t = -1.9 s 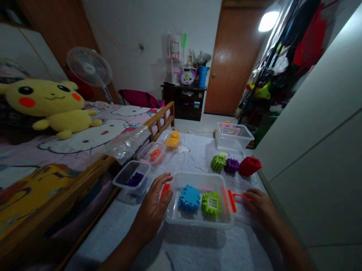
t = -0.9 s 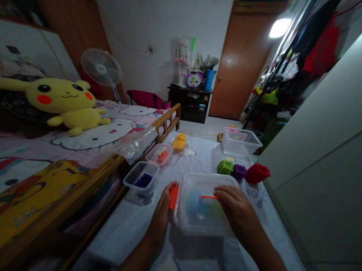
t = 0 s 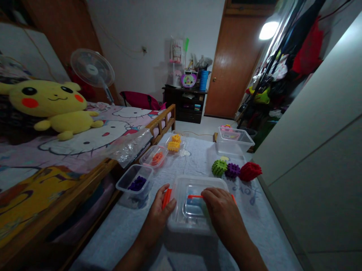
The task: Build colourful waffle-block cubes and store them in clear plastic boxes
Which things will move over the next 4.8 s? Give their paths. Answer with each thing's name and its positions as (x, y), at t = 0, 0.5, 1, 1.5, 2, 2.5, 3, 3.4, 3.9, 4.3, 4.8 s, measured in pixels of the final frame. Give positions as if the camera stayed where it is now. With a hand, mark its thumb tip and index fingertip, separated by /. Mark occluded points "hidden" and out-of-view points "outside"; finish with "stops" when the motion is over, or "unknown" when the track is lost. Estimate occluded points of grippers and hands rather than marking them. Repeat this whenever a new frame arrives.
clear lid with orange handle: (198, 203) (198, 203) (199, 205) (202, 203) (202, 203) (202, 203) (201, 204) (200, 194) (196, 161) (197, 149) (199, 148)
clear box with orange latches: (197, 210) (197, 208) (198, 212) (202, 211) (202, 211) (201, 211) (201, 211) (200, 201) (197, 169) (198, 155) (200, 154)
left hand: (174, 195)/(170, 185) (176, 195)/(178, 192) (178, 200)/(176, 195) (178, 199)/(178, 186) (177, 201)/(174, 186) (179, 202)/(174, 186) (178, 209)/(177, 211) (178, 205)/(179, 200) (180, 172)/(179, 171) (187, 158)/(184, 159) (189, 154)/(186, 157)
right hand: (204, 200)/(201, 202) (206, 201)/(200, 200) (218, 206)/(217, 191) (228, 208)/(230, 194) (226, 209)/(226, 194) (221, 211)/(226, 194) (230, 211)/(224, 201) (232, 200)/(225, 195) (219, 204)/(216, 198) (218, 205)/(215, 201) (218, 205)/(214, 203)

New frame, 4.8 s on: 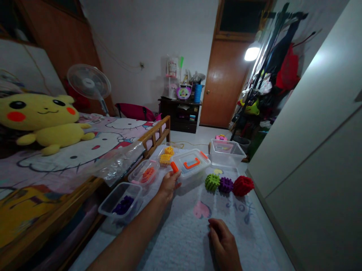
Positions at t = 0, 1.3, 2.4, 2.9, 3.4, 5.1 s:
large clear box with label: (227, 154) (229, 150) (214, 216) (194, 216) (188, 215) hidden
left hand: (181, 169)/(178, 172) (217, 160)/(215, 154) (180, 228)/(177, 226) (169, 223)/(166, 226) (159, 204)/(163, 197) unknown
right hand: (210, 226)/(206, 223) (230, 159)/(227, 159) (276, 230)/(268, 220) (225, 214)/(222, 205) (222, 207)/(215, 202) (210, 188)/(208, 178)

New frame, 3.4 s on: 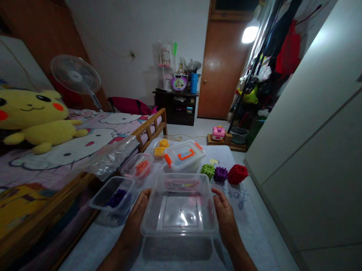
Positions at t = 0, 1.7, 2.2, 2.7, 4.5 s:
large clear box with label: (180, 205) hidden hidden (173, 208) (173, 212)
green waffle-block cube: (208, 171) (204, 170) (205, 170) (198, 168) (166, 203)
right hand: (215, 196)/(209, 191) (205, 178)/(204, 168) (207, 178)/(204, 168) (196, 181)/(191, 165) (168, 222)/(165, 219)

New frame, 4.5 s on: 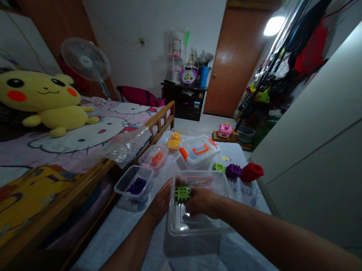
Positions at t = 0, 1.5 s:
right hand: (186, 211)/(183, 208) (222, 168)/(220, 163)

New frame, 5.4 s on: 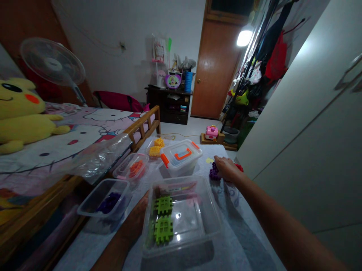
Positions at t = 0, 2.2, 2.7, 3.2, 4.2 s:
purple waffle-block cube: (216, 169) (180, 203) stops
purple waffle-block cube: (214, 176) (214, 176) (213, 175) (212, 175) (185, 224)
right hand: (220, 171)/(215, 163) (185, 213)/(171, 202) (211, 178)/(204, 176) (210, 177)/(210, 169) (194, 238)/(183, 221)

